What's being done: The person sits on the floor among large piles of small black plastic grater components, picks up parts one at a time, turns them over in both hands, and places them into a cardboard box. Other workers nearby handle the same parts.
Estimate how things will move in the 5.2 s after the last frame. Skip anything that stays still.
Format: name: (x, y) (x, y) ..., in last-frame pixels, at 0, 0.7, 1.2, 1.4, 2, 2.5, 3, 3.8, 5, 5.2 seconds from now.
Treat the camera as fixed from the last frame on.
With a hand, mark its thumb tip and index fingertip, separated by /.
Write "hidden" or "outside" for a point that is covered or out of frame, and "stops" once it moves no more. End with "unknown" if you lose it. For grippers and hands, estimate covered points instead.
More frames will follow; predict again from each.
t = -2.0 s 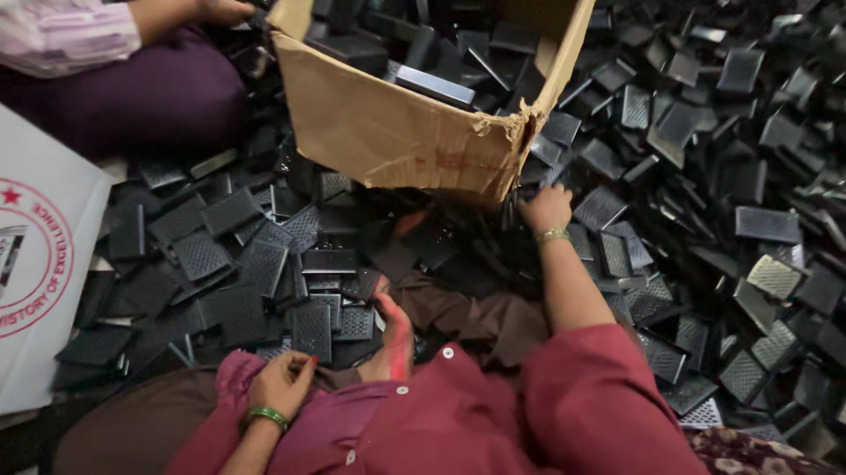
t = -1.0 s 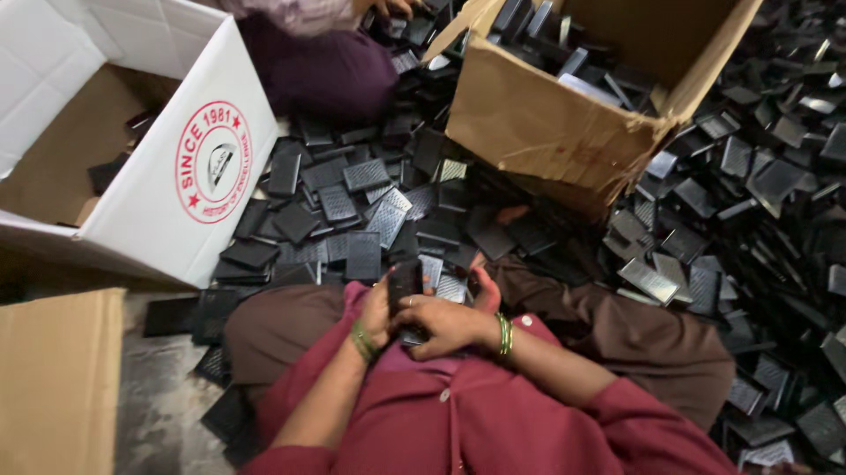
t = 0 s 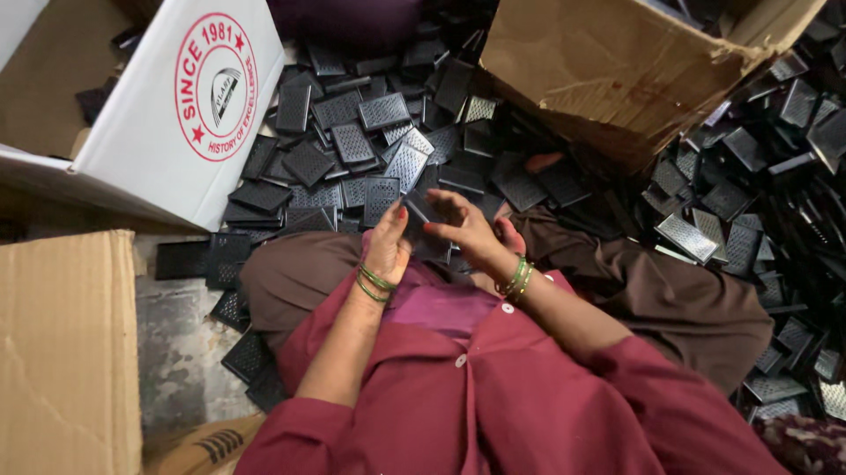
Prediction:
black plastic grater half: (424, 215) (425, 223) (420, 228) (412, 231) hidden hidden hidden hidden hidden hidden
black plastic grater half: hidden hidden hidden hidden hidden hidden (652, 181) (655, 166) (471, 238) (474, 247)
left hand: (400, 209)/(411, 196) (395, 219)/(409, 206) (396, 218)/(403, 221) (390, 215)/(392, 223) (409, 228)/(409, 234) (412, 238)/(410, 238) (407, 241)/(405, 241) (413, 238)/(406, 236) (475, 256)/(469, 214) (482, 261)/(472, 215)
right hand: (430, 229)/(429, 192) (424, 243)/(423, 207) (425, 242)/(429, 221) (420, 246)/(423, 238) unknown

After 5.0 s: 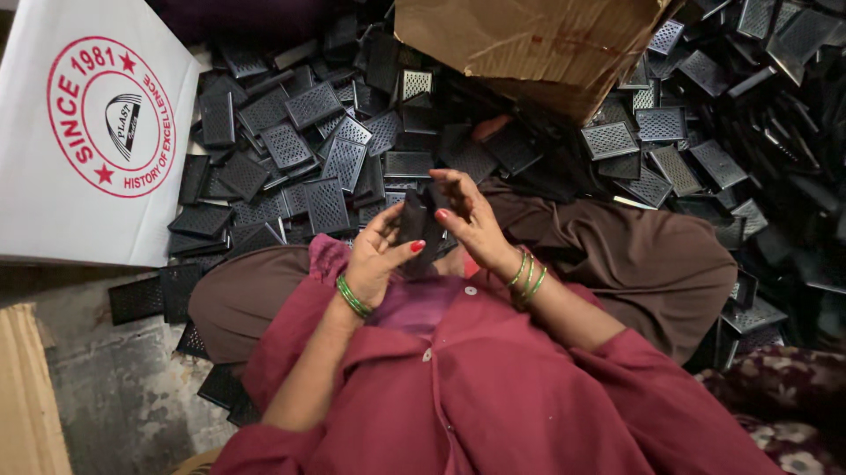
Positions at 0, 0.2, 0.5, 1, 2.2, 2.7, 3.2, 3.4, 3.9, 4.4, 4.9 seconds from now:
black plastic grater half: (412, 231) (416, 240) (420, 239) (419, 246) (373, 233) hidden hidden hidden hidden hidden hidden
black plastic grater half: (435, 218) (430, 221) (432, 229) (430, 240) (377, 230) hidden hidden hidden hidden hidden hidden
shiny perforated grater plate: hidden hidden hidden hidden hidden hidden hidden (376, 180) (359, 171) (348, 299) (346, 271)
left hand: (417, 249)/(408, 205) (425, 254)/(410, 206) (431, 273)/(412, 211) (428, 283)/(409, 220) (357, 218)/(353, 223) (382, 235)/(365, 228) (388, 232)/(373, 214) (385, 211)/(364, 191) (345, 195)/(338, 195) (319, 304)/(330, 273) (287, 253)/(338, 259)
right hand: (438, 216)/(434, 176) (432, 223)/(427, 183) (435, 232)/(424, 188) (431, 247)/(420, 199) (403, 248)/(394, 246) (573, 32)/(598, 5) outside (653, 145)/(663, 145) (611, 181)/(633, 168) (624, 159)/(642, 170) (582, 165)/(622, 148)

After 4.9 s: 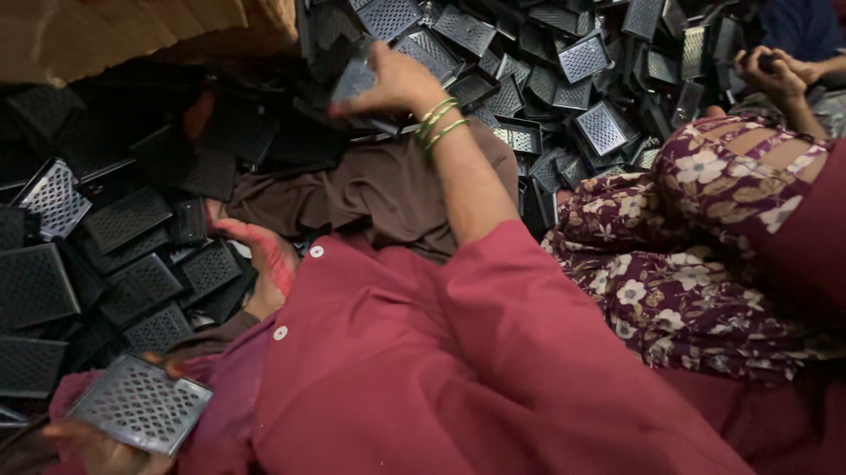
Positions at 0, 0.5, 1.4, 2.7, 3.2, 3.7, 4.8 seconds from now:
shiny perforated grater plate: (140, 405) (174, 375) (150, 380) (145, 315) stops
left hand: (53, 428)/(147, 368) (111, 370)/(173, 339) (110, 348)/(150, 336) unknown
right hand: (338, 111)/(373, 64) (371, 128)/(368, 80) (378, 68)/(407, 27) (359, 48)/(380, 59) outside/(380, 1) (377, 7)/outside (368, 42)/(391, 20)

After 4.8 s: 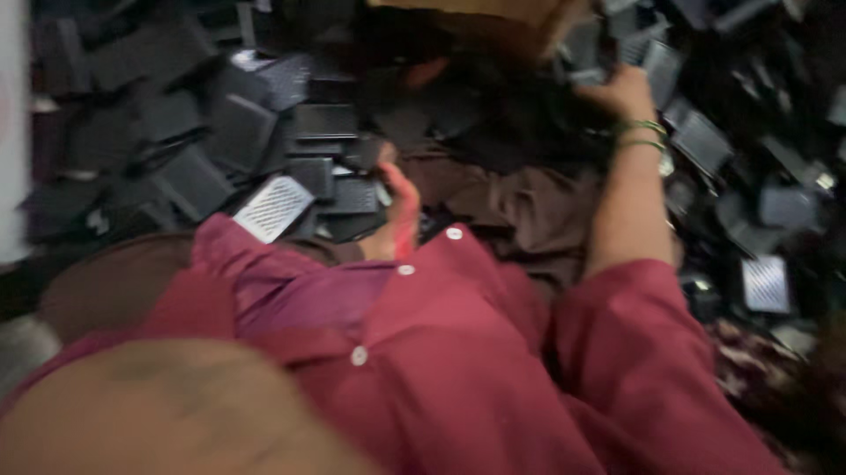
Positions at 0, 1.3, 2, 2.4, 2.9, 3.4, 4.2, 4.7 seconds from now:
black plastic grater half: hidden hidden outside outside (564, 76) (352, 220) (355, 198) (368, 213)
black plastic grater half: hidden hidden hidden hidden hidden (386, 229) (393, 200) (385, 211)
right hand: (569, 87)/(600, 78) (655, 17)/outside (679, 25)/outside (650, 48)/outside (564, 110)/(583, 71) (391, 258)/(367, 192) (385, 218)/(374, 171) (384, 241)/(369, 188)

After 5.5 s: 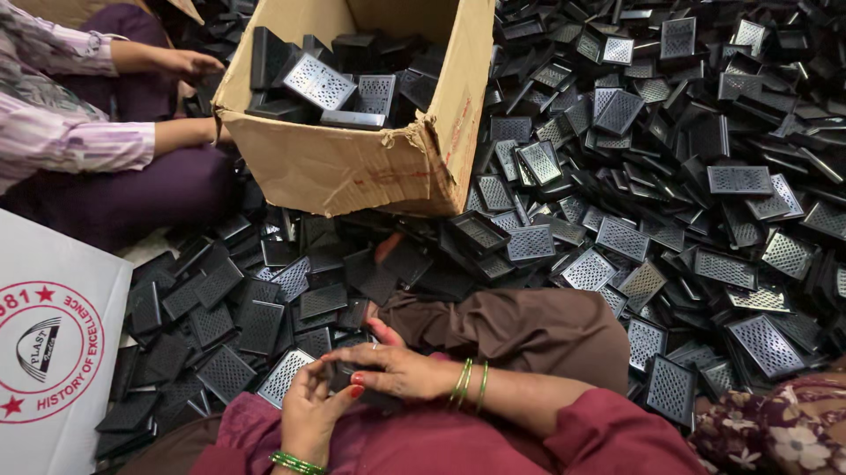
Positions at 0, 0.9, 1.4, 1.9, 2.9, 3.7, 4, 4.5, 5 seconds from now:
black plastic grater half: (346, 379) (366, 332) (350, 297) hidden hidden hidden hidden hidden hidden
black plastic grater half: (360, 375) (368, 328) (354, 293) hidden hidden hidden hidden hidden hidden
black plastic grater half: hidden hidden hidden hidden (340, 344) (306, 381) (293, 381) (337, 349) (344, 345)
black plastic grater half: hidden hidden hidden hidden hidden hidden (549, 225) (378, 323) (364, 344)
left hand: (353, 390)/(332, 360) (374, 362)/(365, 351) (340, 378)/(341, 361) (325, 421)/(322, 404) (359, 349)/(347, 323) (268, 366)/(315, 361) (251, 370)/(302, 350) (353, 375)/(325, 324) (363, 377)/(335, 328)
right hand: (358, 382)/(332, 355) (371, 306)/(375, 308) (373, 304)/(377, 271) unknown

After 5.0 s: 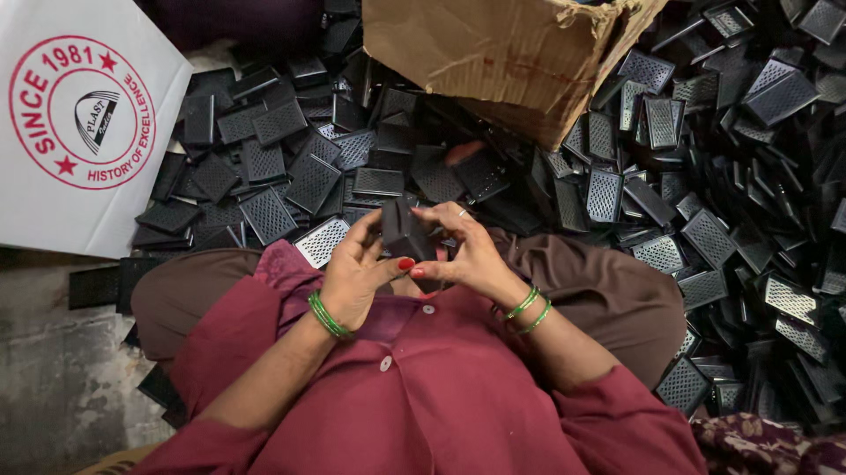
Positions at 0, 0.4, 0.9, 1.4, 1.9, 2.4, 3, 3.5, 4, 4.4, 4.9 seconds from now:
black plastic grater half: (398, 231) (400, 232) (418, 257) (410, 250) (385, 235) hidden hidden hidden hidden hidden hidden
perforated black grater half: (425, 224) (425, 224) (425, 224) (425, 224) (425, 224) (434, 227) (428, 216) (403, 267) (395, 257) (399, 242) (400, 219)
black plastic grater half: (418, 237) (420, 240) (422, 255) (414, 247) (388, 232) hidden hidden hidden hidden hidden hidden
black plastic grater half: hidden hidden hidden hidden hidden hidden (525, 161) (409, 224) (415, 222) (414, 239) (416, 229)
left hand: (408, 267)/(392, 211) (404, 261)/(397, 215) (386, 248)/(390, 229) (401, 246)/(387, 227) (368, 228)/(363, 239) (443, 254)/(445, 228) (432, 226)/(425, 214) (400, 212)/(419, 215) (379, 220)/(395, 231) (388, 209)/(395, 218) (409, 229)/(407, 211)
right hand: (416, 275)/(414, 214) (414, 274)/(418, 212) (418, 236)/(411, 226) (430, 214)/(431, 228) (397, 249)/(402, 217) outside (525, 171)/(543, 151) (424, 218)/(427, 209) (419, 235)/(426, 214) (424, 242)/(420, 227) (427, 229)/(425, 214)

